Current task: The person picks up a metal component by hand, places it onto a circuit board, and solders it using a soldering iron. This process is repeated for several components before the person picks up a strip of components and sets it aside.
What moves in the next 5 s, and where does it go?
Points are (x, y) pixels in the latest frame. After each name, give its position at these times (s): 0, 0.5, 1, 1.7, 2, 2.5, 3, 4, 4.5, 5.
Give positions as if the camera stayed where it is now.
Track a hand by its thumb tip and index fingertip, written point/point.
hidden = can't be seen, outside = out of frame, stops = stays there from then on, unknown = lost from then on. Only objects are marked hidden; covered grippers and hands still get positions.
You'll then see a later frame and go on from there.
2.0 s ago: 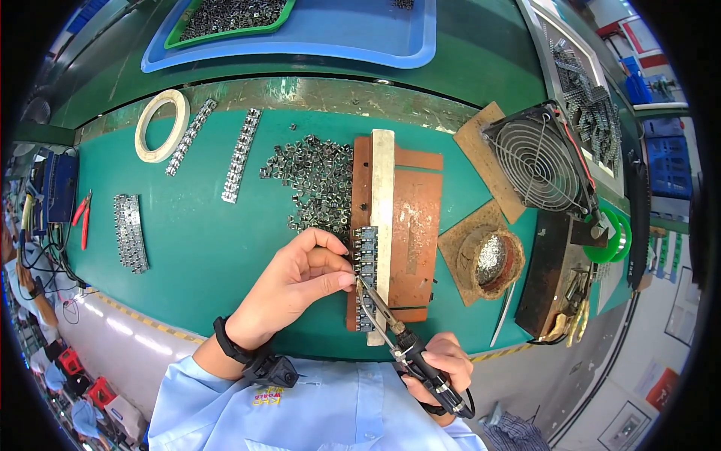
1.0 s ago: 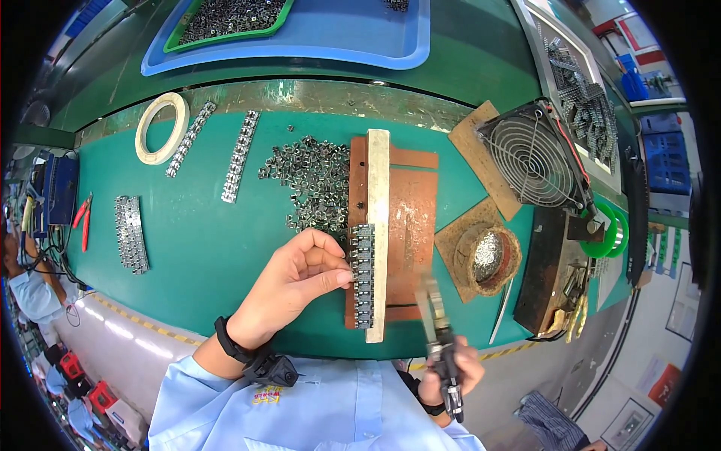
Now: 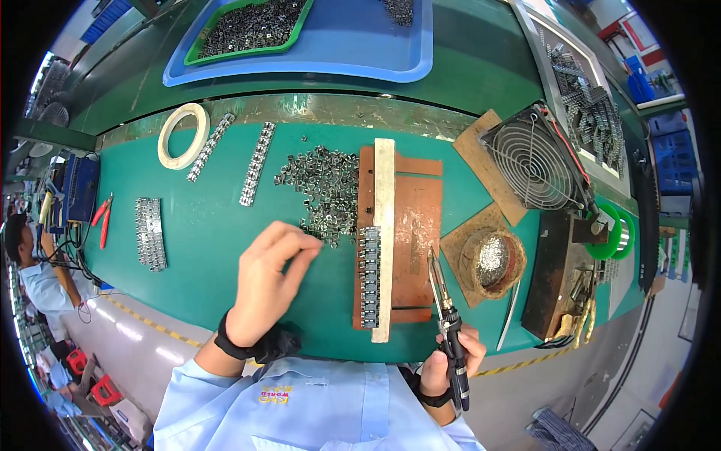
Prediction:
black soldering iron: (449, 327) (448, 327) (447, 325) (446, 323) (446, 323) (421, 354) (414, 353) (418, 348) (416, 352) (414, 355)
small metal component: hidden (334, 247) (343, 277) (360, 284) stops
left hand: (311, 248)/(313, 242) (328, 254)/(328, 248) (334, 280)/(336, 274) (357, 291)/(350, 281) (354, 287)/(353, 283) stops
right hand: (434, 356)/(462, 333) (430, 352)/(457, 335) (428, 352)/(458, 331) (428, 350)/(456, 333) (429, 354)/(458, 333) (409, 383)/(437, 363) (402, 385)/(429, 361) (407, 377)/(431, 354) (406, 381)/(429, 358) (405, 386)/(430, 360)

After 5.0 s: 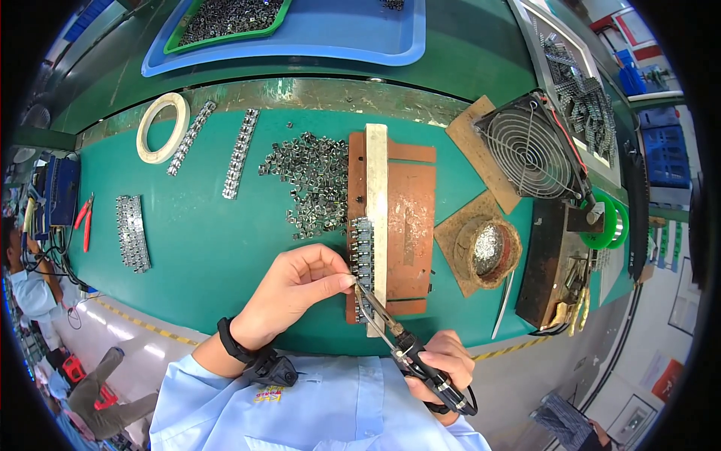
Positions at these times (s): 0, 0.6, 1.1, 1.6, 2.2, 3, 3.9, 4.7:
black soldering iron: (410, 348) (468, 324) (442, 314) (441, 314) (439, 318) (435, 344) (412, 350) (412, 348)
small metal component: hidden hidden (297, 240) (337, 292) (349, 287) (355, 289) (356, 289) hidden
left hand: (349, 282)/(347, 279) (319, 268)/(321, 265) (291, 245)/(288, 234) (328, 295)/(325, 291) (344, 290)/(342, 283) (349, 290)/(347, 287) (352, 293)/(347, 288) unknown
right hand: (403, 381)/(427, 353) (446, 347)/(478, 329) (418, 338)/(451, 322) (420, 339)/(451, 321) (420, 343)/(450, 323) (422, 376)/(452, 350) (402, 384)/(425, 355) (404, 382)/(428, 354)

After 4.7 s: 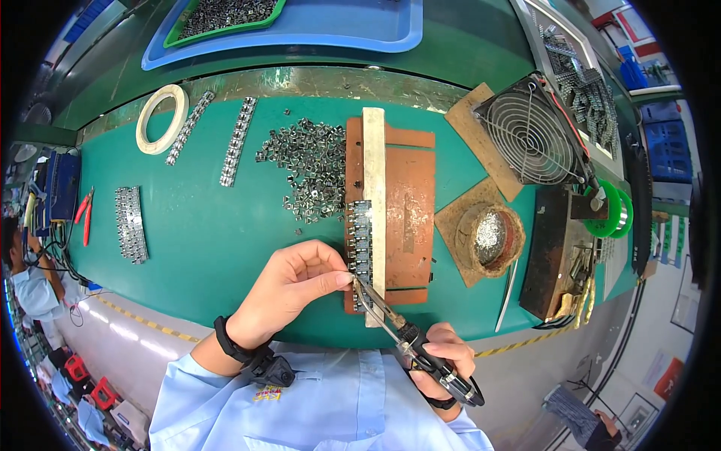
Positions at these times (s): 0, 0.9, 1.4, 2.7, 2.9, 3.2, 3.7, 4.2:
black soldering iron: (413, 339) (411, 346) (488, 322) (409, 339) (429, 340) (429, 338) (444, 325) (456, 310)
right hand: (404, 376)/(429, 346) (402, 380)/(425, 352) (468, 345)/(491, 326) (396, 375)/(424, 346) (409, 375)/(440, 349) (411, 371)/(444, 348) (430, 363)/(458, 333) (442, 344)/(467, 312)

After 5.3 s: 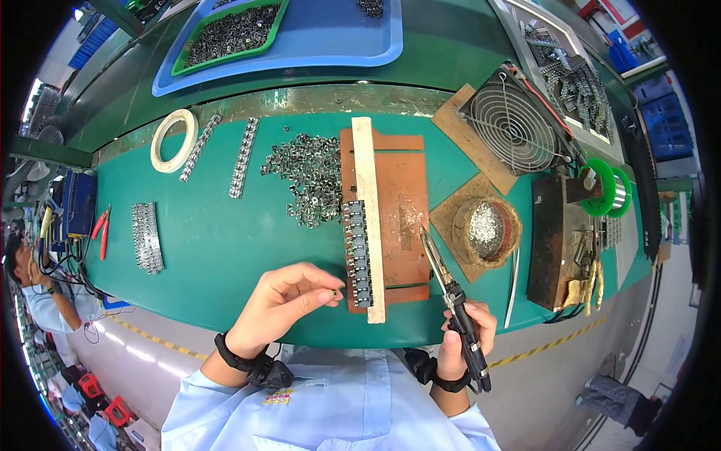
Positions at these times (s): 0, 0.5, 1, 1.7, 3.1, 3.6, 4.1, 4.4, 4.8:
black soldering iron: (456, 304) (456, 305) (454, 305) (444, 337) (424, 350) (414, 350) (413, 354) (483, 320) (456, 305)
small metal component: (336, 293) (350, 285) (353, 284) (352, 284) (356, 284) (353, 284) stops
left hand: (329, 296)/(334, 291) (343, 286)/(339, 272) (348, 284)/(339, 268) (348, 286)/(345, 283) stops
right hand: (442, 336)/(467, 305) (442, 337)/(467, 306) (441, 334)/(464, 308) (434, 371)/(462, 339) (413, 380)/(438, 354) (406, 384)/(430, 355) (407, 385)/(431, 358) (461, 337)/(493, 321) (436, 332)/(467, 309)

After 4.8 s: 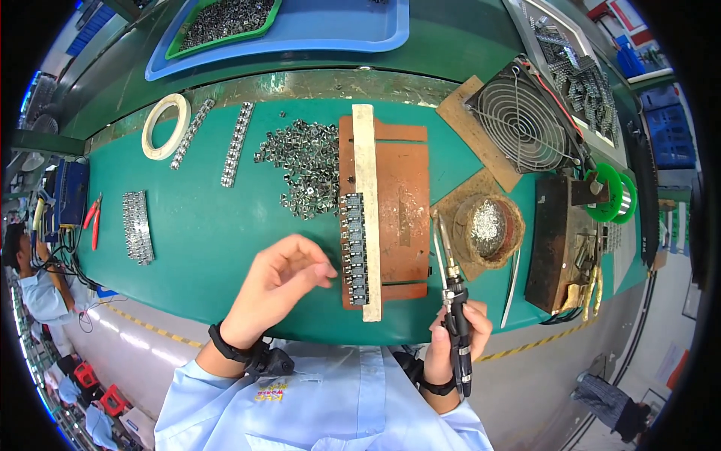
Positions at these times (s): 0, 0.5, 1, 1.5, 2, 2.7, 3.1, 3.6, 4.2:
black soldering iron: (455, 302) (446, 298) (443, 295) (445, 296) (446, 300) (447, 300) (446, 299) (439, 343) (413, 351)
small metal component: hidden hidden (300, 213) (320, 250) (336, 284) (342, 286) (346, 287) (351, 289) (352, 290)
left hand: (327, 268)/(323, 265) (298, 217)/(293, 214) (292, 221)/(290, 218) (306, 257)/(307, 250) (329, 287)/(333, 282) unknown
right hand: (433, 329)/(466, 306) (430, 320)/(457, 303) (428, 311)/(452, 296) (430, 311)/(454, 295) (427, 319)/(453, 300) (427, 321)/(455, 304) (426, 326)/(456, 302) (428, 378)/(459, 348) (404, 381)/(426, 357)

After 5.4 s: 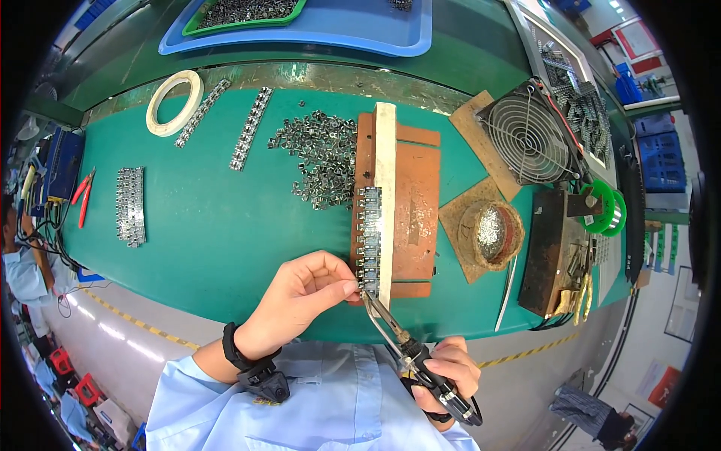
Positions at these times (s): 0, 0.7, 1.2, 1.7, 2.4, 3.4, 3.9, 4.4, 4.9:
black soldering iron: (417, 356) (418, 357) (477, 333) (452, 310) (452, 311) (450, 310) (427, 359) (419, 358) (416, 357)
small metal component: hidden hidden hidden (311, 211) (344, 287) (354, 294) (357, 294) (359, 294) hidden
left hand: (352, 286)/(354, 285) (351, 284)/(349, 283) (348, 280)/(348, 280) (305, 219)/(305, 210) (338, 292)/(337, 287) (351, 295)/(347, 292) stops
right hand: (406, 385)/(428, 362) (406, 389)/(429, 360) (460, 352)/(487, 335) (432, 337)/(462, 315) (433, 334)/(461, 313) (431, 335)/(460, 313) (418, 390)/(445, 363) (409, 388)/(435, 363) (405, 387)/(431, 362)

